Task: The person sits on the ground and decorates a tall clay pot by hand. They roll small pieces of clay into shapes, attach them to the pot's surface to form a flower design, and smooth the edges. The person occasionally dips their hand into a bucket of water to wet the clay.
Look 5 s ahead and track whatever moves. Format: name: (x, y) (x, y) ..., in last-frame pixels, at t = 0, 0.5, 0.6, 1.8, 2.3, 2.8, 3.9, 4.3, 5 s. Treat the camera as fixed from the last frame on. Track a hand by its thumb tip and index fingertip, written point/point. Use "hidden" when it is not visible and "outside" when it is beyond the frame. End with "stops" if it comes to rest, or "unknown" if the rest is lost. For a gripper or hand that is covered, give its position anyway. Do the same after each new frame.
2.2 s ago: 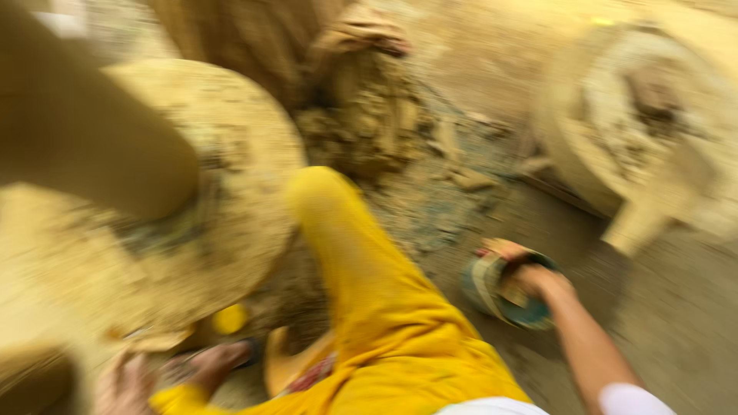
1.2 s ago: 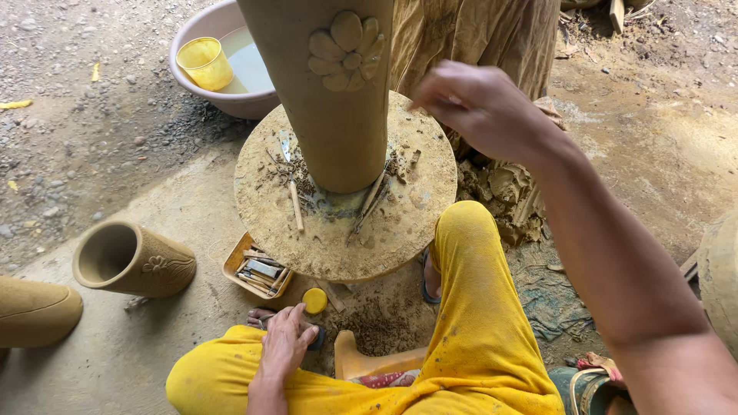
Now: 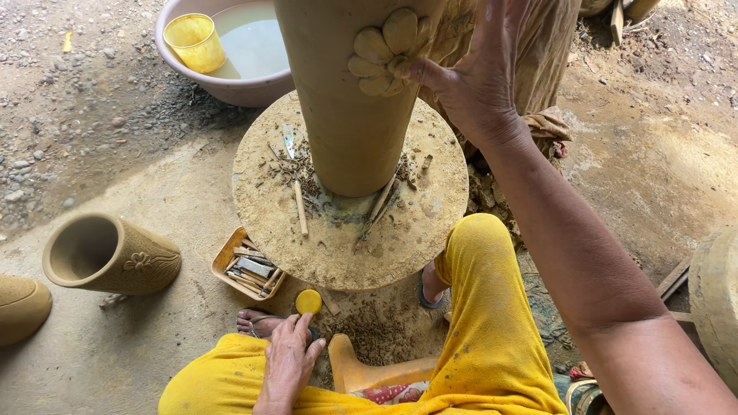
right hand: (415, 75)/outside (402, 96)/outside (394, 95)/outside (398, 85)/(481, 39) (393, 95)/(475, 48) (410, 90)/(509, 34) (329, 142)/(377, 75) (337, 139)/(342, 93) (318, 144)/(363, 74)

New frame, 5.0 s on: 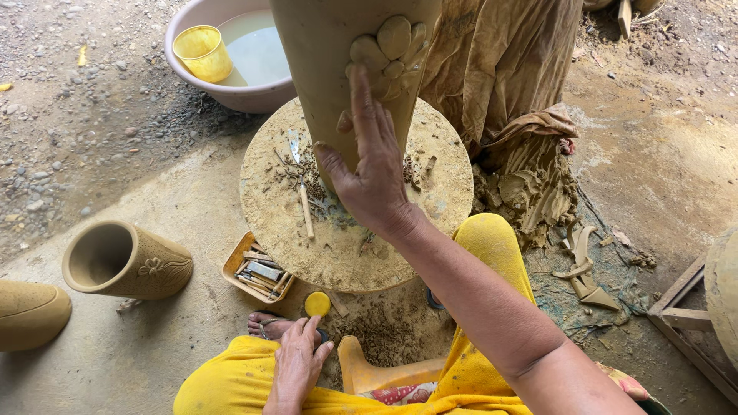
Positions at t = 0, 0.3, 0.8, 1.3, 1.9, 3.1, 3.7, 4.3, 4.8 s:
right hand: (321, 149)/(363, 79) (415, 89)/(456, 82) (413, 59)/(483, 2) (425, 51)/outside (393, 60)/outside (366, 84)/(434, 6) (372, 89)/(458, 23) (388, 116)/(476, 27) (355, 148)/(414, 87)

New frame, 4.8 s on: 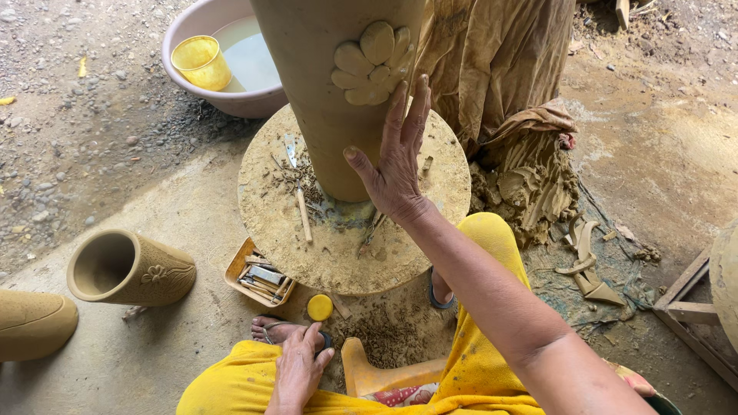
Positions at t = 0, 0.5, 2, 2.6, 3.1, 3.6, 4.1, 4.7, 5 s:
right hand: (348, 152)/(406, 89) (362, 130)/(415, 68) (374, 127)/(418, 63) (383, 109)/(382, 57) (389, 103)/(382, 53) (389, 103)/(400, 43) (384, 120)/(415, 57) (374, 131)/(408, 73) (366, 143)/(395, 92)

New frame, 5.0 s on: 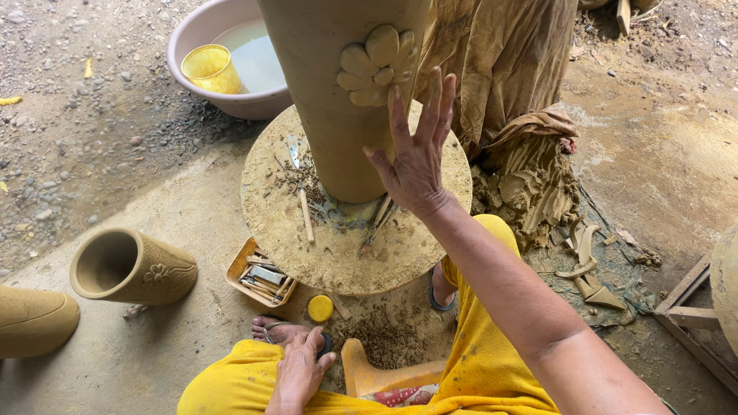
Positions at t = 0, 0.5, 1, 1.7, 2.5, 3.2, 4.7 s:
thin dark carving tool: (379, 226) (379, 226) (379, 226) (379, 226) (374, 253) (390, 303) (431, 282)
round pottery turntable: (356, 201) (356, 201) (356, 201) (356, 201) (362, 192) (358, 188) (367, 185)
tall clay pot with raised flower: (348, 90) (348, 90) (348, 90) (348, 90) (362, 142) (362, 135) (371, 135)
left hand: (332, 357)/(319, 328) (333, 357)/(320, 327) (316, 291)/(262, 287) (337, 299)/(325, 281) (363, 256)/(354, 251) (364, 290)/(360, 274) (378, 299)/(357, 265)
right hand: (369, 145)/(398, 95) (391, 104)/(451, 38) (401, 185)/(424, 142) (411, 237)/(422, 203) (403, 247)/(404, 225) (404, 302)/(392, 297) (452, 280)/(444, 260)

